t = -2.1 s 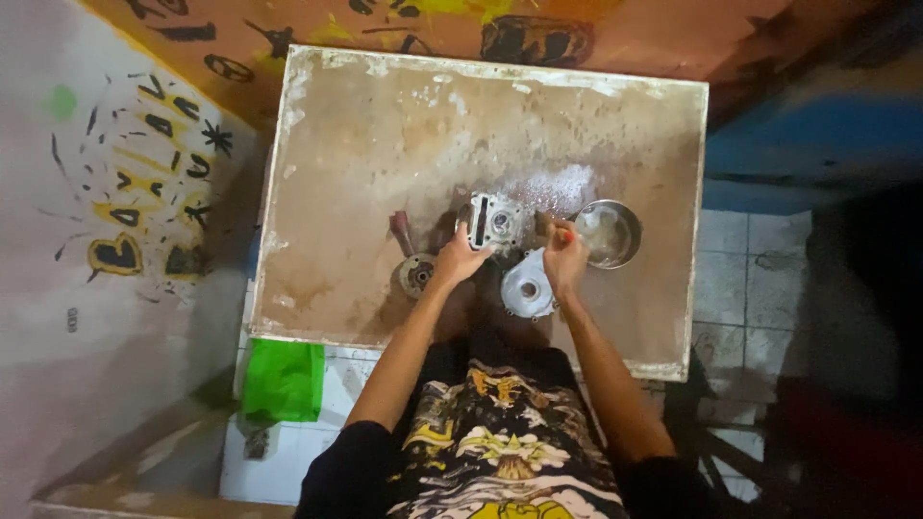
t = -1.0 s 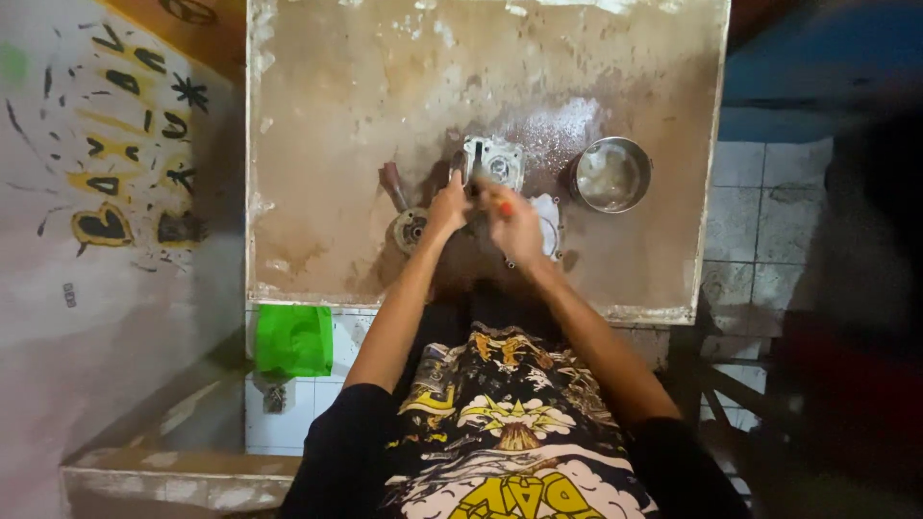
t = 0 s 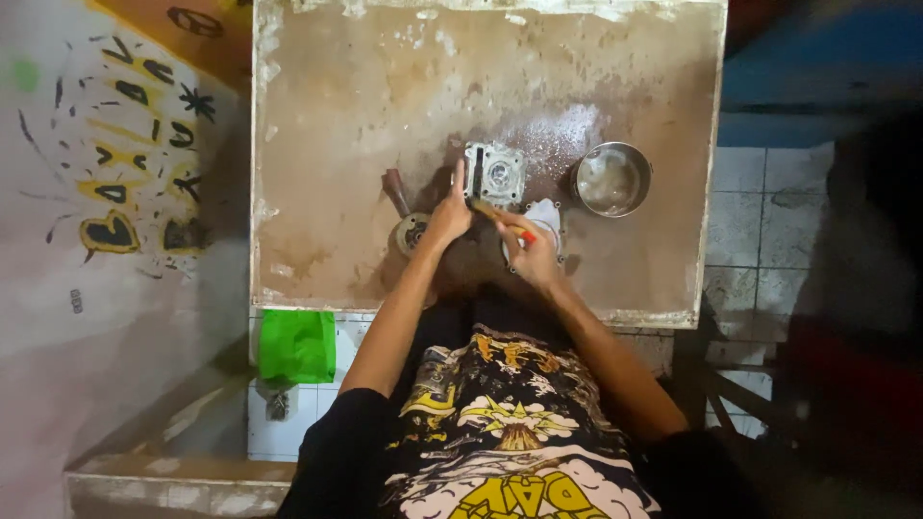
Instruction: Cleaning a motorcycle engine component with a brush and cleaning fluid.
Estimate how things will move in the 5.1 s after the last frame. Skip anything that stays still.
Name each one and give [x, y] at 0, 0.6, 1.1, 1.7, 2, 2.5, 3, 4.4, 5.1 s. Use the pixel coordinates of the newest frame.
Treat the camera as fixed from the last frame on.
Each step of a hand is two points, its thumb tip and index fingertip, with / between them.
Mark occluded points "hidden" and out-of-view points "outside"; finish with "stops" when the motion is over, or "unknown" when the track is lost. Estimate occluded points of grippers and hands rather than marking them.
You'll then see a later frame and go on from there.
paintbrush with red-tipped handle: [500, 219] [557, 201] [555, 192] [506, 208] [543, 180] [534, 184] [515, 179] [512, 182] [519, 189]
left hand: [476, 206]/[454, 158] [485, 210]/[464, 193] [484, 212]/[464, 193] [487, 212]/[463, 196] [486, 214]/[463, 195] [486, 214]/[465, 198] [490, 207]/[468, 190] stops
right hand: [510, 225]/[506, 219] [546, 197]/[545, 198] [547, 199]/[546, 195] [508, 210]/[508, 214] [537, 181]/[536, 176] [537, 186]/[535, 167] [521, 183]/[518, 169] [519, 180]/[508, 166] [523, 193]/[518, 189]

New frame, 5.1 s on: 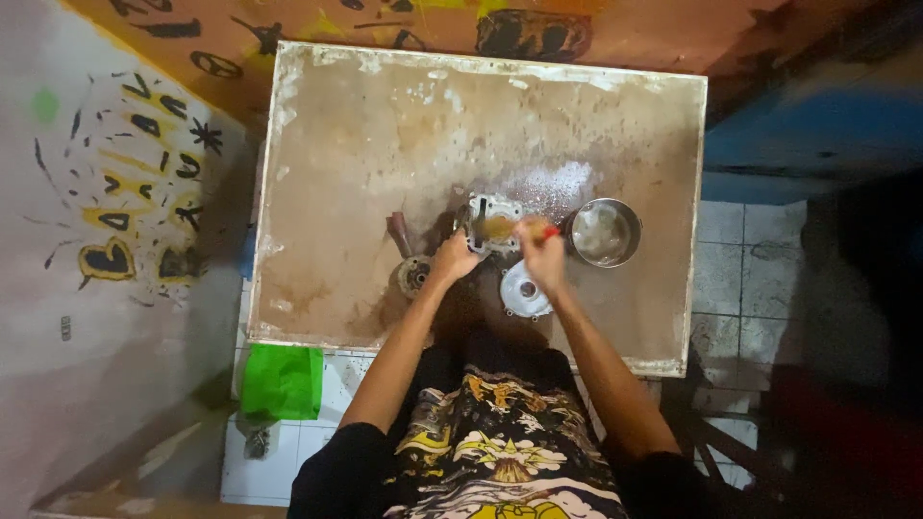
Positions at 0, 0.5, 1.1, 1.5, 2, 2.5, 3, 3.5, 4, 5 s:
paintbrush with red-tipped handle: [518, 229] [529, 210] [514, 223] [533, 225] [516, 228] [484, 245] [475, 252] [502, 237] [521, 215] [522, 238]
right hand: [522, 233]/[516, 229] [527, 208]/[524, 206] [515, 226]/[509, 217] [531, 223]/[535, 225] [514, 232]/[514, 224] [492, 254]/[488, 249] [480, 260]/[475, 248] [508, 238]/[505, 231] [521, 224]/[513, 204] [528, 239]/[524, 241]

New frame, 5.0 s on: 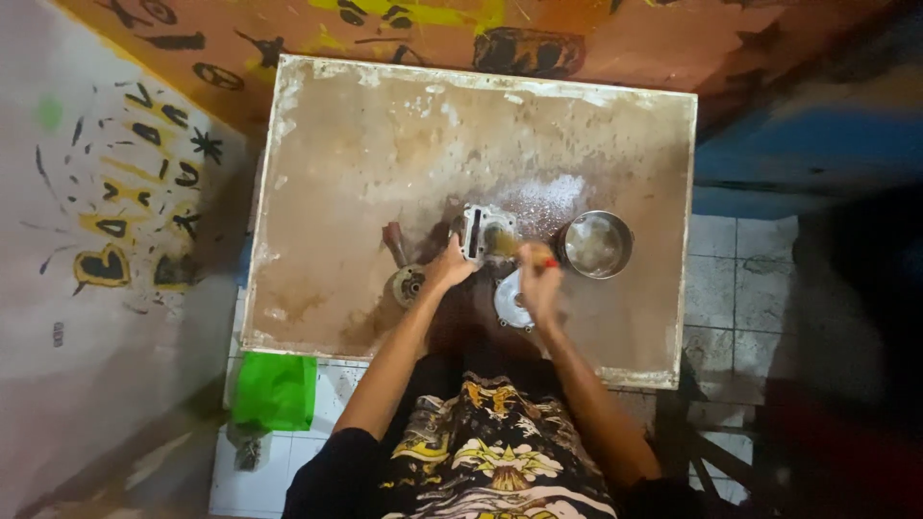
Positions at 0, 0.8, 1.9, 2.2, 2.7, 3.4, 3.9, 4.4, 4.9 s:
paintbrush with red-tipped handle: [519, 249] [556, 248] [527, 235] [541, 232] [542, 231] [525, 236] [542, 228] [508, 237] [496, 269]
left hand: [482, 260]/[459, 233] [477, 229]/[469, 237] [476, 230]/[472, 238] [477, 232]/[472, 239] [476, 231]/[473, 237] [473, 231]/[470, 239] stops
right hand: [525, 250]/[522, 252] [560, 244]/[556, 250] [527, 240]/[527, 234] [542, 230]/[545, 228] [545, 230]/[546, 229] [533, 235]/[528, 238] [546, 226]/[544, 231] [509, 244]/[512, 239] [496, 271]/[496, 267]

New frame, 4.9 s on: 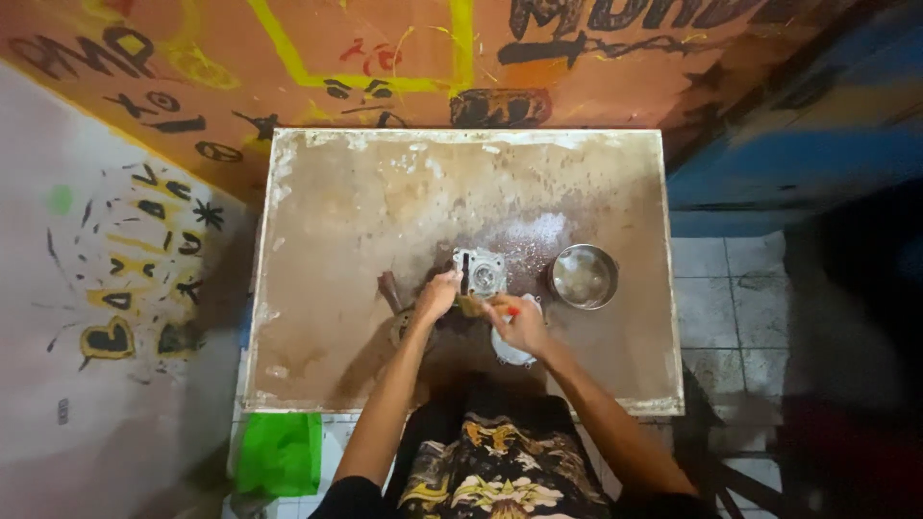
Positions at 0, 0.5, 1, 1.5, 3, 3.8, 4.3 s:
paintbrush with red-tipped handle: [487, 307] [498, 280] [518, 262] [525, 253] [500, 289] [484, 289] [482, 289]
right hand: [488, 309]/[488, 306] [500, 276]/[501, 281] [516, 260]/[518, 258] [521, 253]/[525, 248] [504, 286]/[502, 284] [482, 285]/[487, 285] [477, 283]/[489, 288]

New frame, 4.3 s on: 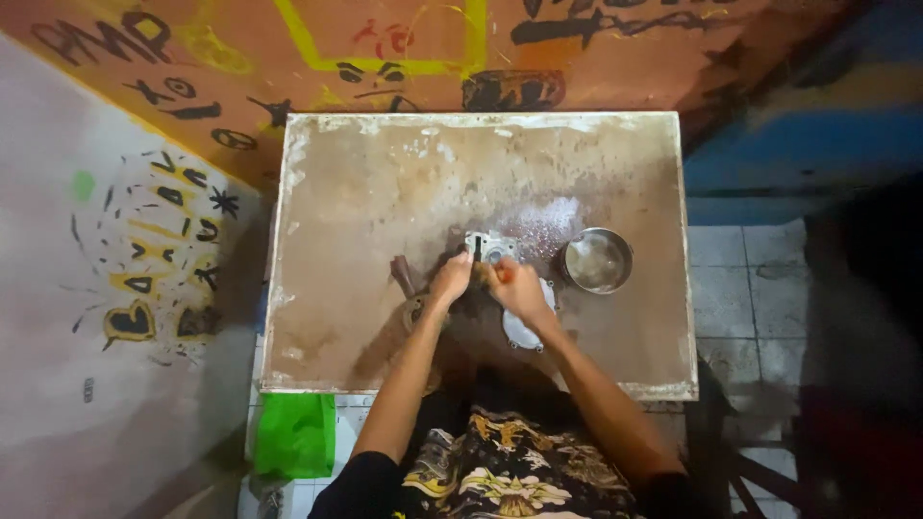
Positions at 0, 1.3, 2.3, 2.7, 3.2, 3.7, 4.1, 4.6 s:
paintbrush with red-tipped handle: [490, 274] [493, 257] [503, 279] [502, 268] [522, 256] [532, 250] [548, 249] [540, 253]
right hand: [485, 268]/[497, 273] [490, 258]/[491, 253] [505, 285]/[504, 276] [506, 270]/[506, 263] [525, 257]/[525, 254] [539, 254]/[533, 246] [550, 248]/[552, 250] [542, 249]/[542, 252]

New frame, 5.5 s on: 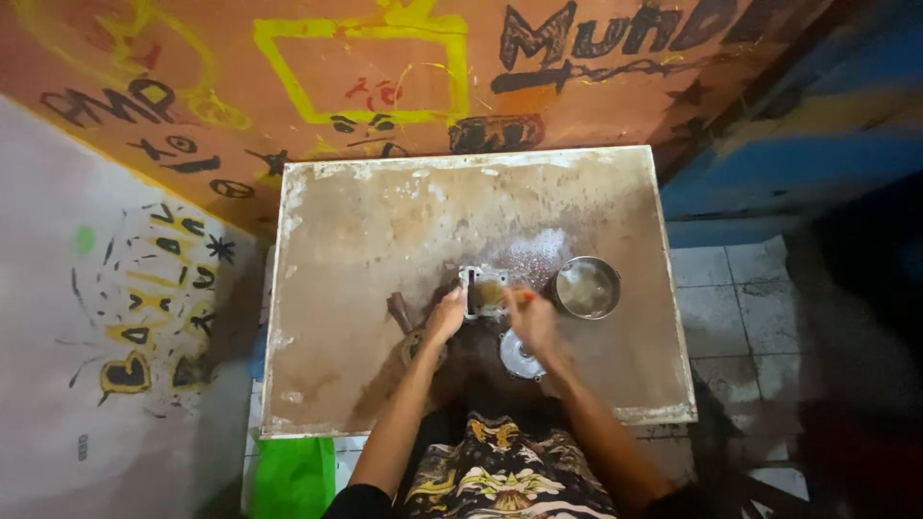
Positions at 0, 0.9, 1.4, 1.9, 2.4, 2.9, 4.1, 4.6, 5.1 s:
paintbrush with red-tipped handle: [503, 294] [485, 306] [497, 301] [521, 286] [524, 281] [505, 290] [535, 270] [512, 295] [494, 319]
right hand: [508, 292]/[513, 292] [485, 307]/[489, 302] [506, 298]/[505, 298] [525, 286]/[527, 283] [530, 274]/[529, 268] [521, 294]/[514, 282] [535, 277]/[536, 273] [518, 296]/[522, 293] [496, 315]/[497, 308]

